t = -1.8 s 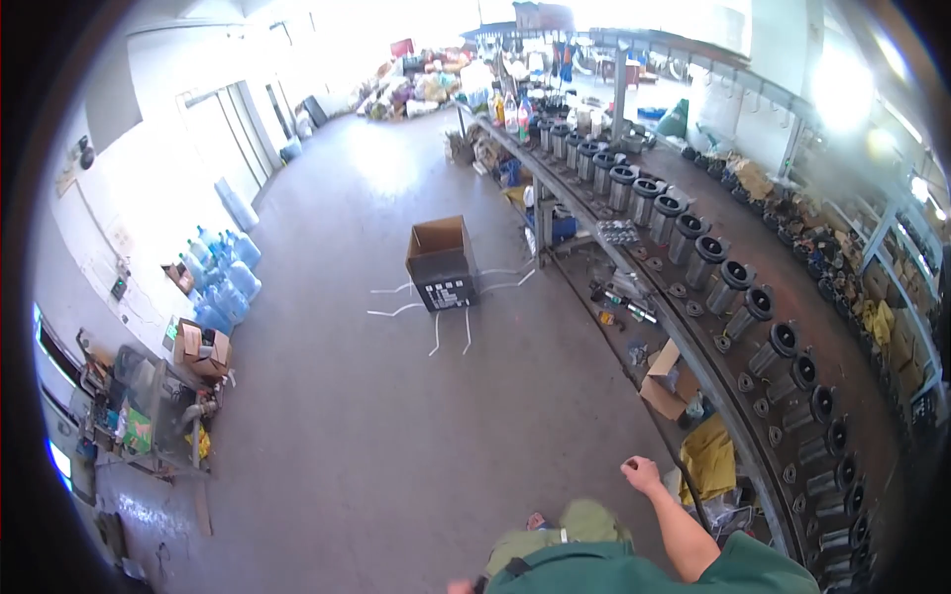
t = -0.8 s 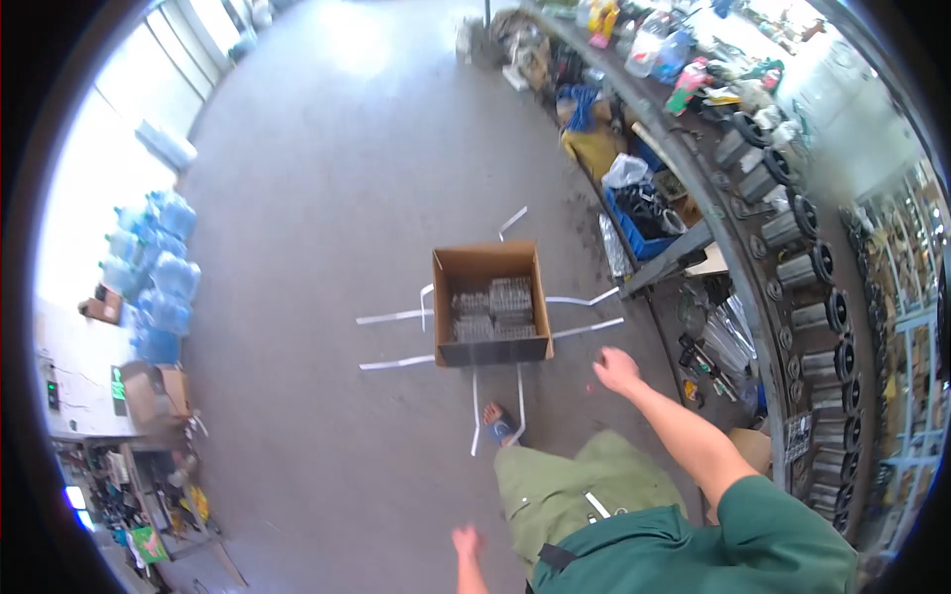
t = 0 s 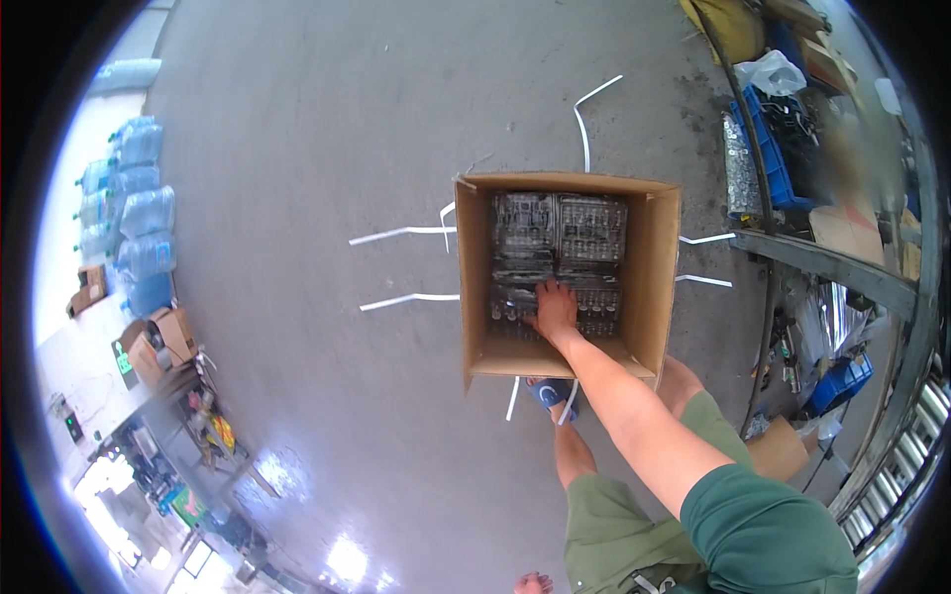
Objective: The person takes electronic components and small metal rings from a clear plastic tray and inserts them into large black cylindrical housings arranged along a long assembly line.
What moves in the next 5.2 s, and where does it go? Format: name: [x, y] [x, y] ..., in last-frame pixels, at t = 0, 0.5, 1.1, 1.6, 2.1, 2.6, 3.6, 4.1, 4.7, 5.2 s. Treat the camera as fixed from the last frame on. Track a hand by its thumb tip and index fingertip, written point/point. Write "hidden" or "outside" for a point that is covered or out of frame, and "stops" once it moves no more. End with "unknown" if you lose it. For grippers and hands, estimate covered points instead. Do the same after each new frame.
clear plastic tray of rings: [523, 297] [552, 365] hidden outside outside outside outside outside outside outside
clear plastic tray lid: [523, 296] [553, 365] hidden outside outside outside outside outside outside outside
left hand: [534, 569]/[536, 569] [481, 538]/[484, 529] outside outside outside outside outside outside outside outside
right hand: [530, 316]/[541, 288] [574, 362]/[585, 350] outside outside outside outside outside outside outside outside

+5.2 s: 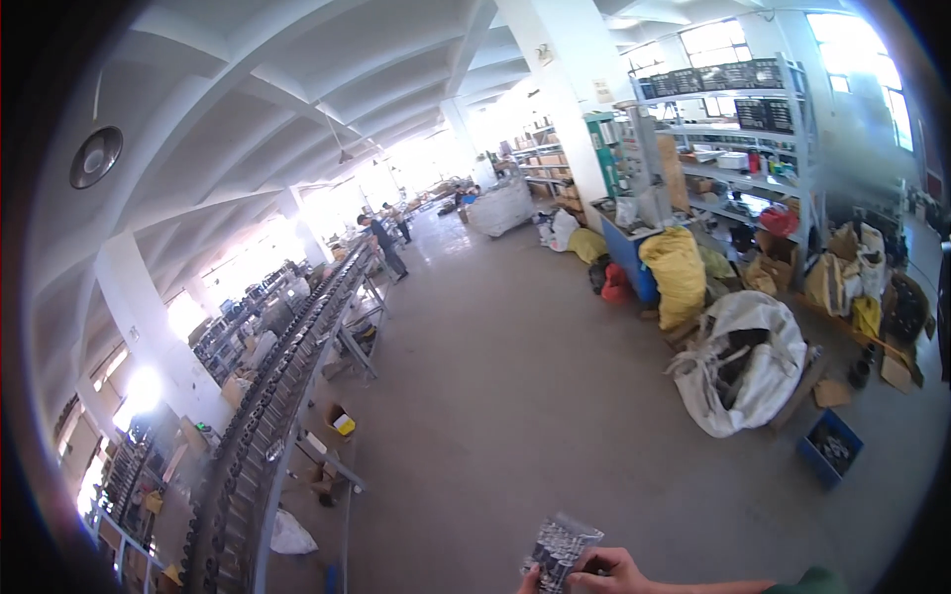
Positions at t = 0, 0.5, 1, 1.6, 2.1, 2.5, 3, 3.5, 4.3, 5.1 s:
clear plastic tray of rings: [562, 551] [513, 365] [460, 293] [454, 244] [440, 240] [444, 228] [444, 224] [435, 216] [426, 213] [416, 213]
clear plastic tray lid: [562, 549] [513, 364] [460, 293] [454, 244] [440, 240] [444, 228] [444, 224] [435, 216] [426, 213] [416, 213]
left hand: [533, 568]/[545, 558] [495, 381]/[505, 383] [451, 308]/[459, 305] [449, 251]/[453, 251] [436, 249]/[440, 248] [442, 235]/[445, 233] [442, 230]/[444, 232] [435, 216]/[434, 218] [425, 213]/[425, 215] [415, 212]/[415, 213]
right hand: [568, 578]/[572, 573] [508, 367]/[507, 368] [458, 292]/[458, 293] [449, 245]/[450, 244] [441, 235]/[440, 237] [441, 224]/[441, 224] [442, 218]/[442, 219] [435, 216]/[435, 217] [426, 214]/[426, 215] [416, 213]/[417, 214]

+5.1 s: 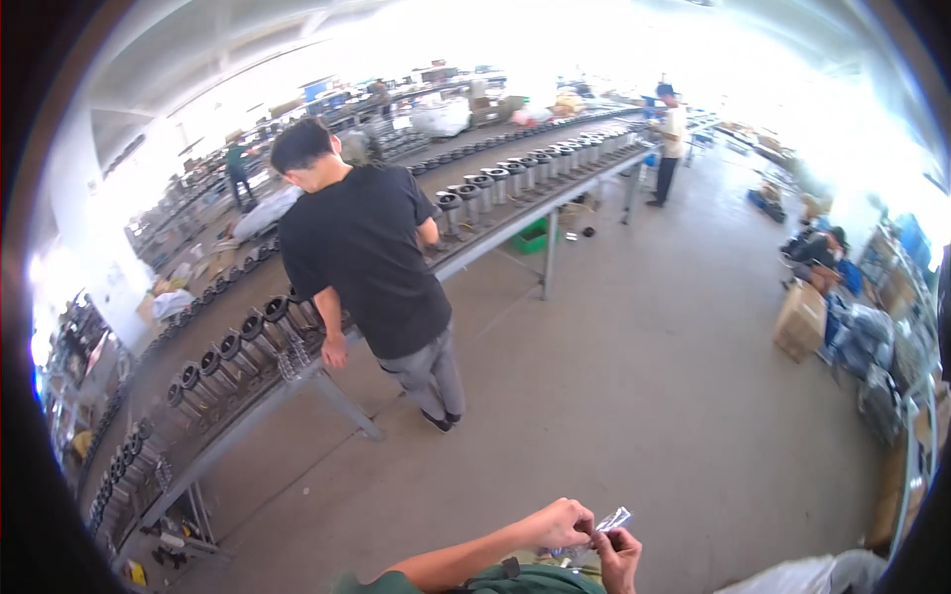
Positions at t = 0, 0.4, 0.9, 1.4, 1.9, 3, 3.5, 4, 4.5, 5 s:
clear plastic tray of rings: [603, 529] [612, 337] [590, 217] [534, 179] [509, 201] [510, 206] [508, 205] stops
clear plastic tray lid: [603, 527] [615, 390] [596, 275] [534, 228] [513, 243] [494, 250] [498, 251] [498, 234] [476, 231] [444, 198]
left hand: [587, 539]/[588, 535] [600, 360]/[601, 361] [586, 237]/[583, 240] [538, 195]/[534, 195] [525, 212]/[518, 213] [516, 217]/[512, 218] [522, 214]/[519, 215] [505, 201]/[503, 203] [474, 187]/[476, 190] [468, 173]/[475, 176]
right hand: [598, 535]/[596, 538] [606, 357]/[608, 361] [592, 245]/[593, 248] [536, 199]/[535, 202] [526, 217]/[522, 220] [519, 230]/[508, 224] [503, 231]/[496, 223] [507, 224]/[497, 219] [508, 220]/[498, 213] [514, 218]/[513, 213]

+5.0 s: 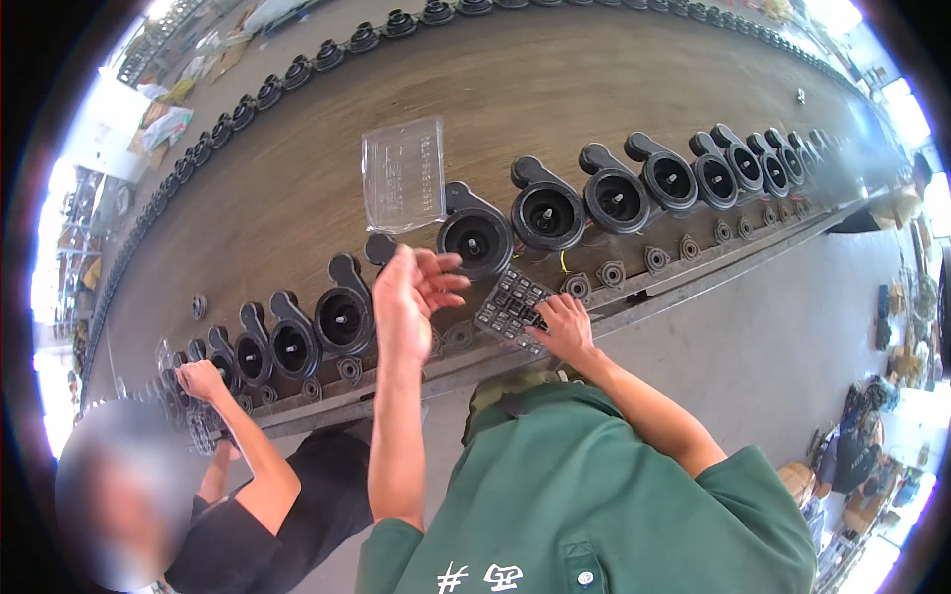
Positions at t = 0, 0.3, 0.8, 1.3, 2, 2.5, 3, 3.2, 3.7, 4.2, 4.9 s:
clear plastic tray lid: [404, 174] [426, 188] stops
small metal seal ring: hidden hidden hidden hidden hidden hidden [500, 327] [490, 248] [473, 249] stops
small metal seal ring: hidden hidden hidden hidden hidden hidden hidden hidden hidden [465, 347] [432, 314]
left hand: [409, 253]/[438, 264] [514, 331]/[521, 335] [508, 310]/[526, 319] [497, 338]/[507, 348] [512, 339]/[521, 346] [515, 322]/[529, 324] [489, 324]/[503, 326] [482, 327]/[498, 325] [462, 341]/[486, 346] [452, 328]/[474, 336] [405, 356]/[417, 352]
right hand: [533, 329]/[542, 310] [533, 325]/[538, 313] [529, 346]/[539, 322] [543, 337]/[552, 320] [545, 331]/[544, 317] [528, 347]/[534, 325] [504, 332]/[506, 310] [487, 260]/[493, 242] [475, 257]/[486, 236] [471, 345]/[468, 328] [413, 289]/[422, 282]

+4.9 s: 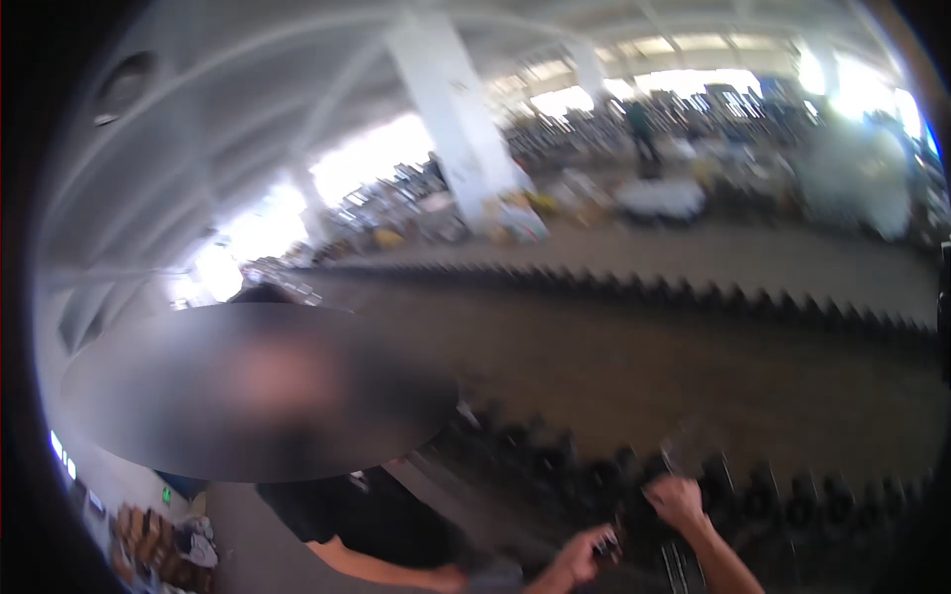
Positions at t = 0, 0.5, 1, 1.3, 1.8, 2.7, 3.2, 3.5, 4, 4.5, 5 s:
small metal seal ring: [652, 514] [650, 493] stops
small metal seal ring: hidden [618, 552] [630, 544] [630, 532] [601, 479] stops
small metal seal ring: hidden hidden hidden hidden hidden hidden [522, 481] [518, 477] [512, 472] [509, 439] [509, 441]
small metal seal ring: hidden hidden hidden hidden hidden hidden hidden hidden [501, 473] [487, 481] [480, 487]
small metal seal ring: hidden hidden hidden hidden hidden [514, 499] [505, 492] [502, 488] [489, 491] [477, 494] [471, 501]
left hand: [605, 527]/[614, 532] [611, 542]/[627, 545] [625, 535]/[640, 530] [611, 526]/[628, 528] [574, 512]/[574, 521] [525, 480]/[537, 493] [514, 469]/[529, 474] [512, 471]/[525, 476] [499, 471]/[503, 475] [485, 479]/[488, 483] [478, 485]/[482, 490]
right hand: [648, 494]/[655, 495] [656, 502]/[653, 495] [635, 546]/[641, 528] [629, 538]/[633, 522] [595, 485]/[605, 474] [549, 472]/[557, 472] [516, 480]/[522, 475] [517, 478]/[524, 475] [515, 465]/[523, 469] [512, 446]/[513, 441] [465, 417]/[471, 406]

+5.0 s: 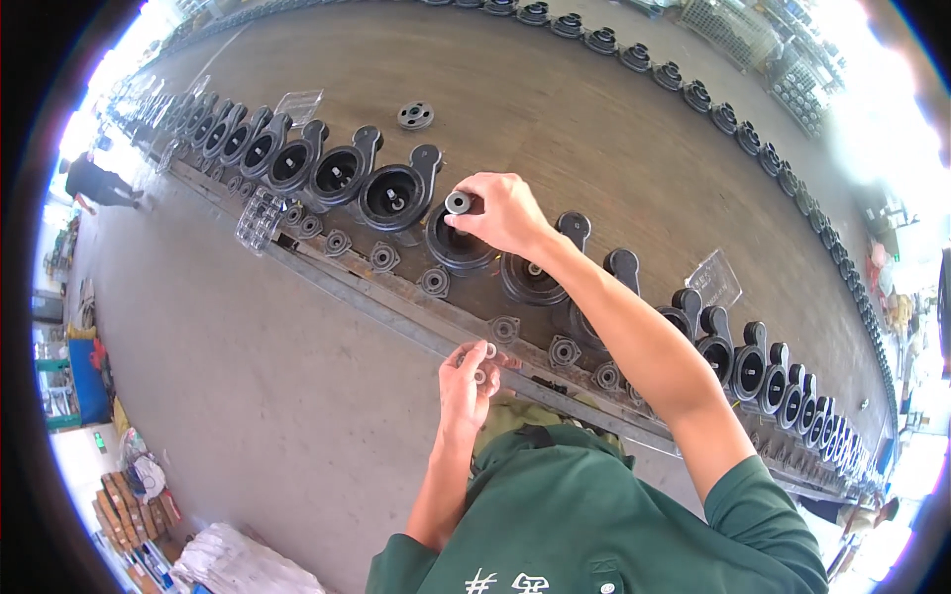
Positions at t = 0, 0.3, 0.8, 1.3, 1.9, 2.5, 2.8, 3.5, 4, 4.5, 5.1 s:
small metal seal ring: [489, 350] [474, 360] [550, 373] [725, 422] [763, 381] [767, 387] stops
small metal seal ring: [478, 377] [468, 387] [533, 394] [692, 435] [747, 460] [773, 437] [807, 426] [801, 413] stops
small metal seal ring: hidden hidden hidden hidden [745, 446] [764, 422] [766, 408] [770, 384] [765, 383] [793, 409] [793, 409]
left hand: [480, 344]/[487, 352] [468, 353]/[475, 361] [542, 364]/[546, 370] [703, 409]/[704, 423] [750, 426]/[756, 446] [767, 408]/[776, 421] [770, 431]/[770, 428] [773, 386]/[771, 380] [768, 385]/[765, 377] [801, 418]/[800, 422] [801, 442]/[800, 441]
right hand: [452, 221]/[459, 196] [454, 215]/[462, 195] [570, 330]/[581, 303] [726, 427]/[723, 423] [765, 383]/[762, 379] [771, 446]/[782, 433] [799, 430]/[806, 424] [803, 421]/[808, 413] [803, 446]/[805, 440] [808, 456]/[816, 447] [805, 455]/[806, 448]

